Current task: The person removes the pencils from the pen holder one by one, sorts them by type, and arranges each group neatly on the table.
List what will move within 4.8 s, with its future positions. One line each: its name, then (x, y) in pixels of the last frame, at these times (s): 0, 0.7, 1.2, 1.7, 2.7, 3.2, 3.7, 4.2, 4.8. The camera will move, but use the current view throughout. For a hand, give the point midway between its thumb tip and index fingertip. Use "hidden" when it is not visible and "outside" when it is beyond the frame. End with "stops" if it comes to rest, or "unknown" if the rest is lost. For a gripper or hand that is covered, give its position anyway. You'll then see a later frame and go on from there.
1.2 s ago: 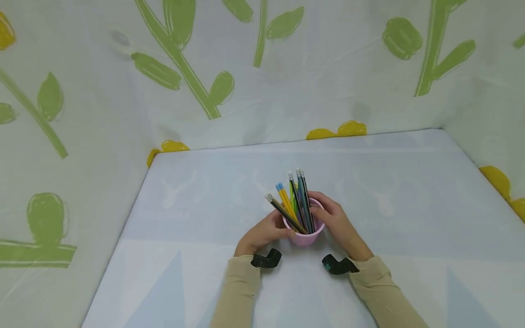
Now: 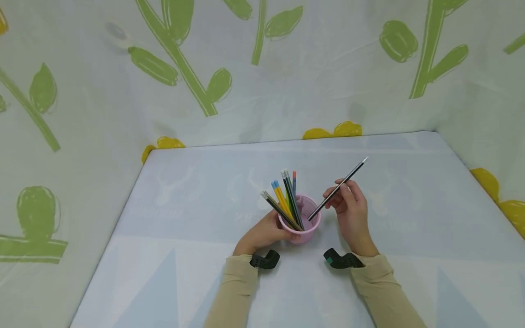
black and silver striped pencil: (338, 190) (344, 192) (345, 192) (338, 195) (332, 198) stops
left hand: (298, 219) (297, 215) (299, 217) (299, 218) (300, 218) (298, 214) (297, 212) (294, 213) (282, 203)
right hand: (338, 186) (342, 185) (343, 189) (337, 193) (336, 191) (330, 188) (312, 195) (304, 206) (304, 206)

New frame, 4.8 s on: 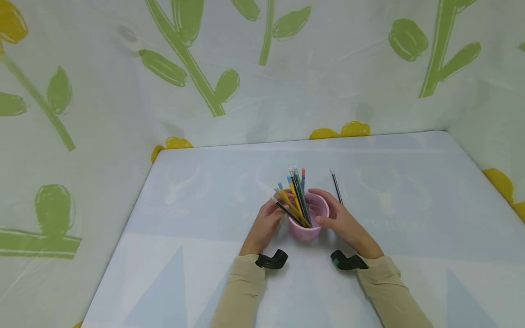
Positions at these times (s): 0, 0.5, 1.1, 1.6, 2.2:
yellow pencil with blue eraser: (291, 205) (290, 205) (279, 204) (264, 200) (251, 201)
left hand: (289, 202) (290, 206) (272, 196) (252, 188) (243, 187)

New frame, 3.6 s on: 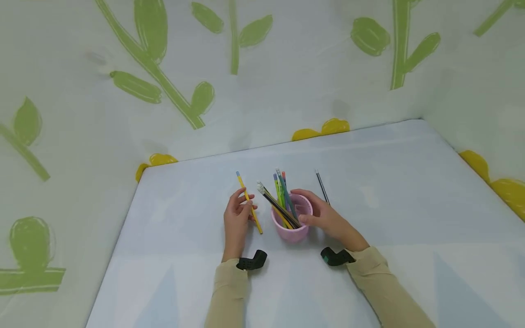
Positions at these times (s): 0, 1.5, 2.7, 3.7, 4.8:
teal striped pencil: (287, 197) (287, 197) (287, 197) (288, 193) (296, 185)
left hand: (247, 195) (258, 195) (252, 193) (283, 203) (277, 201)
right hand: (294, 206) (292, 199) (292, 200) (290, 197) (296, 180)

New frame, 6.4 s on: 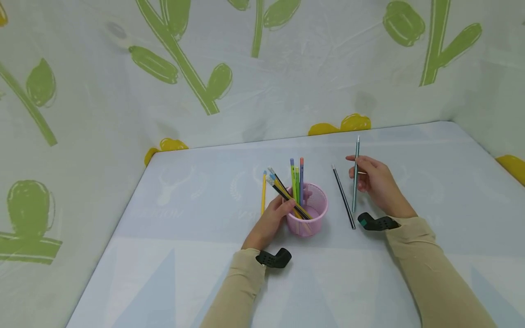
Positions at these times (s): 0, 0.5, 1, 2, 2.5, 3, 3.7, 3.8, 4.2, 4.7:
teal striped pencil: (356, 174) (352, 188) (352, 191) (351, 197) stops
right hand: (351, 159) (345, 174) (346, 173) (345, 172) (357, 170) (333, 173) (308, 184) stops

